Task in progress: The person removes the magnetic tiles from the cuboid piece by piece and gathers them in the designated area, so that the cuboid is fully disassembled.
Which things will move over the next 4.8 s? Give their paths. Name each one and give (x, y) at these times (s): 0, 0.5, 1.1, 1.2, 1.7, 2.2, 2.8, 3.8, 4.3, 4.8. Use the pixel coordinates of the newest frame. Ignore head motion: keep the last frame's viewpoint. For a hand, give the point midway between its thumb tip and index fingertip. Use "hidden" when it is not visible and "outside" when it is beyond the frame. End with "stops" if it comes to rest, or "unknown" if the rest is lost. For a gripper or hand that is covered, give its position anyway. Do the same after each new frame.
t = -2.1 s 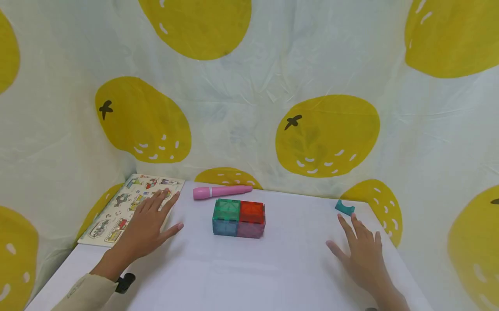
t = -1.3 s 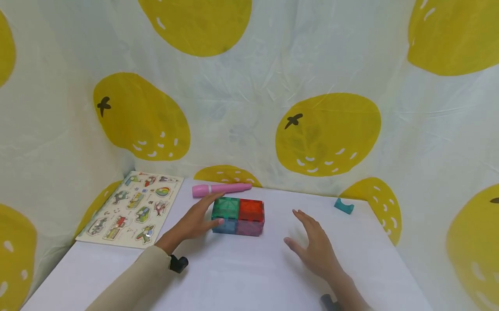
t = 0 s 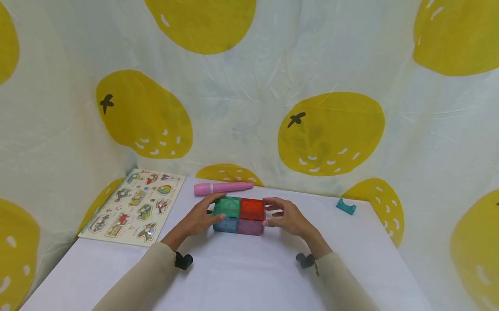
pink square magnetic tile: hidden (265, 215) (269, 220) (270, 220) (277, 216) (285, 211) stops
right hand: (267, 212) (269, 213) (277, 218) (278, 220) (289, 216) (296, 210) (299, 213) (285, 206) (268, 209) (265, 209)

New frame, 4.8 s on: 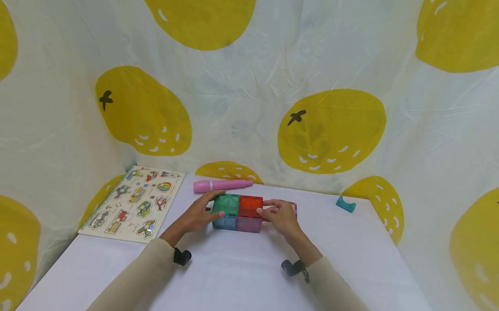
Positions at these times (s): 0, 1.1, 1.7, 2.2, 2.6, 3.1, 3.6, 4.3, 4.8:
red square magnetic tile: (251, 206) (268, 197) (293, 201) (308, 205) (314, 209) (317, 212) stops
right hand: (264, 207) (283, 199) (307, 203) (323, 207) (329, 211) (333, 214) (334, 216) (314, 211) (281, 215)

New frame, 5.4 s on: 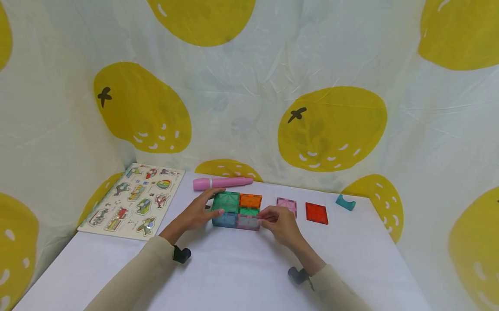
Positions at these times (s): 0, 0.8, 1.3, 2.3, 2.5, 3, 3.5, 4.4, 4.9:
pink square magnetic tile: (249, 222) (256, 220) (277, 219) (325, 213) (331, 213) (345, 213) (353, 215) (358, 219) (358, 219)
right hand: (263, 220) (275, 218) (295, 215) (345, 211) (351, 211) (365, 210) (373, 210) stops

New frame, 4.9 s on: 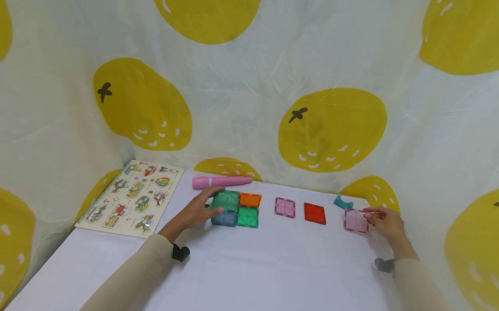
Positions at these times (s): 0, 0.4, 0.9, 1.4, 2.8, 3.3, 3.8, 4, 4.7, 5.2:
orange square magnetic tile: (250, 200) (250, 200) (250, 200) (250, 200) (250, 200) (250, 200) (252, 198) (256, 197) (267, 199) (276, 210)
right hand: (372, 215) (372, 216) (370, 215) (360, 202) (267, 196) (261, 196) (266, 195) (270, 196) (282, 196) (291, 206)

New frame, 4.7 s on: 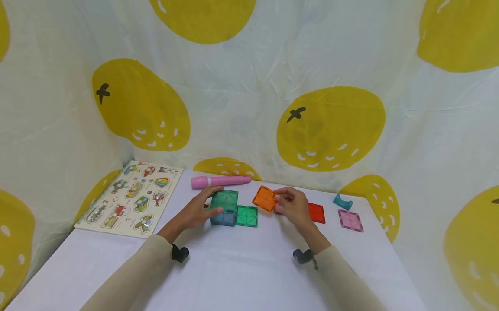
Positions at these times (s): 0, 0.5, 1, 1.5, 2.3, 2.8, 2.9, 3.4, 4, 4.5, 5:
orange square magnetic tile: (265, 199) (275, 210) (285, 222) (288, 230) (286, 233) stops
right hand: (280, 196) (289, 205) (299, 215) (302, 222) (299, 225) (297, 224) (298, 224) (283, 217) (261, 214) (255, 217) (254, 218)

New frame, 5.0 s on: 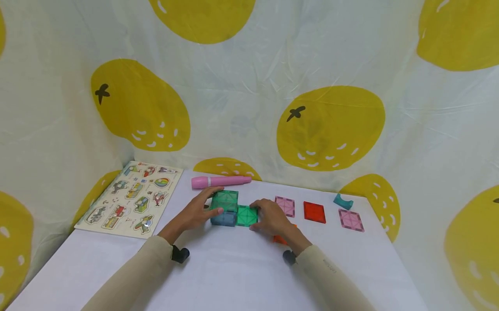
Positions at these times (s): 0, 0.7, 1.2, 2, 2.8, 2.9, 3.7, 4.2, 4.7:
green square magnetic tile: (247, 216) (252, 217) (265, 217) (293, 227) (315, 235) (316, 236) (319, 240) stops
right hand: (254, 218) (260, 220) (274, 221) (303, 230) (324, 238) (325, 240) (329, 244) (324, 237) (306, 226)

